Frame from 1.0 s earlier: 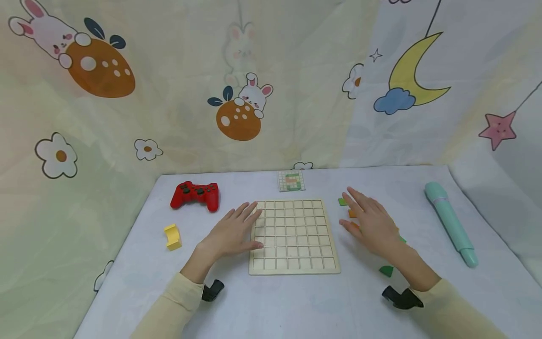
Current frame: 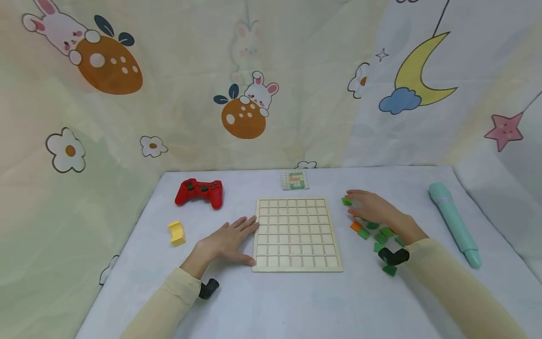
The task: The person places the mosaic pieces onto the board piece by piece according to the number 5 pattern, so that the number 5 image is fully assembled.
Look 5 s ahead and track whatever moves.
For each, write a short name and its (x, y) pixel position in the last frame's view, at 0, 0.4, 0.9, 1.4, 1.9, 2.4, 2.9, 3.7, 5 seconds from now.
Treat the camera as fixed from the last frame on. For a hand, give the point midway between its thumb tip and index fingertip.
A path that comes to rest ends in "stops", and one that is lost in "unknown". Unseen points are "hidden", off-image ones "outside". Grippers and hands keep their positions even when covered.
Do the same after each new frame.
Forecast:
light green square tile: (346, 202) (346, 201) (331, 203) (313, 210) stops
light green square tile: (382, 210) (382, 210) (382, 210) (382, 210) (382, 210) (382, 210) (382, 209) (382, 208) (311, 207)
right hand: (350, 204) (348, 202) (333, 205) (314, 211) (313, 211) (317, 208) (369, 202) (383, 210) (313, 207)

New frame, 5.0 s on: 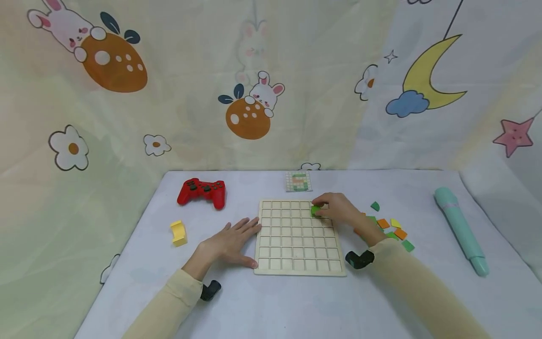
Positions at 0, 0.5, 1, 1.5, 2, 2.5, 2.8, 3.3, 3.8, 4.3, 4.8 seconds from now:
light green square tile: (372, 219) (372, 219) (372, 219) (372, 219) (372, 219) (371, 219) (371, 219) (369, 217) (351, 208) (313, 206) (299, 211)
right hand: (316, 209) (306, 212) (305, 213) (325, 210) (371, 216) (374, 222) (372, 221) (371, 219) (352, 211) (313, 209) (298, 213)

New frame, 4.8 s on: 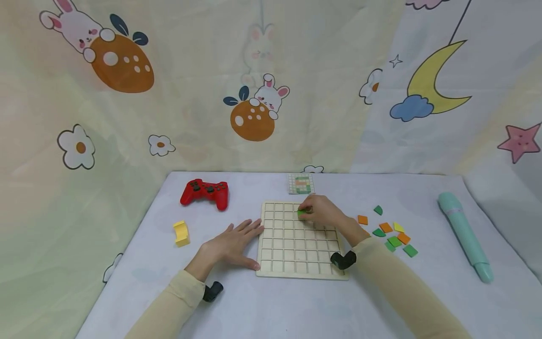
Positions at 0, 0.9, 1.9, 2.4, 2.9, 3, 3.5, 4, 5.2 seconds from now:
dark green quarter-circle tile: (379, 210) (379, 210) (379, 210) (379, 210) (374, 207) (373, 206) (369, 204) (333, 204) (288, 213)
right hand: (301, 215) (298, 217) (332, 205) (382, 208) (382, 212) (382, 212) (370, 208) (333, 207) (288, 219)

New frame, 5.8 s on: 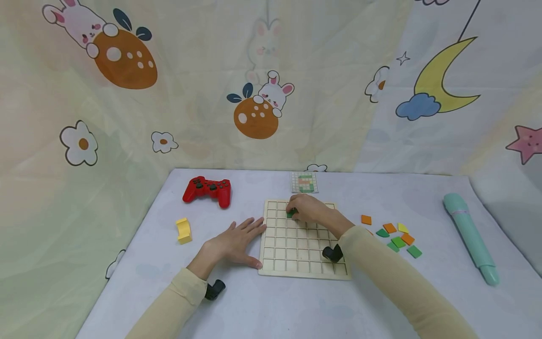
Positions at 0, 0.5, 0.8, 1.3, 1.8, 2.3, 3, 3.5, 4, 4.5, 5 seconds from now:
orange square tile: (366, 219) (366, 219) (366, 219) (366, 219) (367, 219) (362, 216) (305, 216) (292, 222) stops
right hand: (291, 218) (296, 214) (319, 210) (360, 216) (369, 221) (363, 217) (305, 219) (290, 226) (290, 226) (290, 225) (314, 219)

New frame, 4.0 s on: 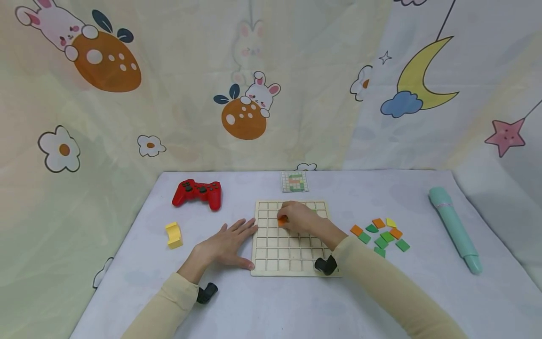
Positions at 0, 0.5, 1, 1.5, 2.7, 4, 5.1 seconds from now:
orange square tile: (357, 230) (357, 230) (357, 230) (357, 230) (354, 223) (289, 222) (282, 230)
right hand: (281, 225) (281, 225) (304, 218) (351, 224) (353, 227) (289, 225) (281, 235)

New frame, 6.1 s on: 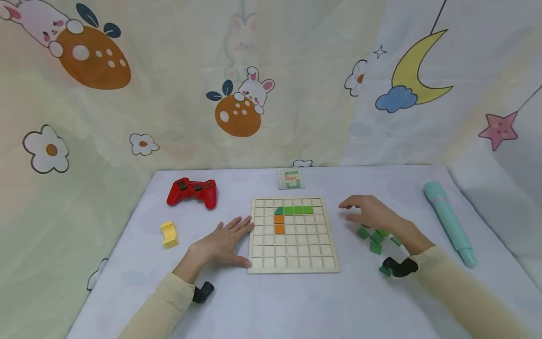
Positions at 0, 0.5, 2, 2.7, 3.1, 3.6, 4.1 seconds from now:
orange square tile: (375, 218) (375, 218) (306, 223) (290, 228) stops
right hand: (345, 214) (377, 219) (305, 226) (289, 232) (289, 232) (290, 232) (314, 225)

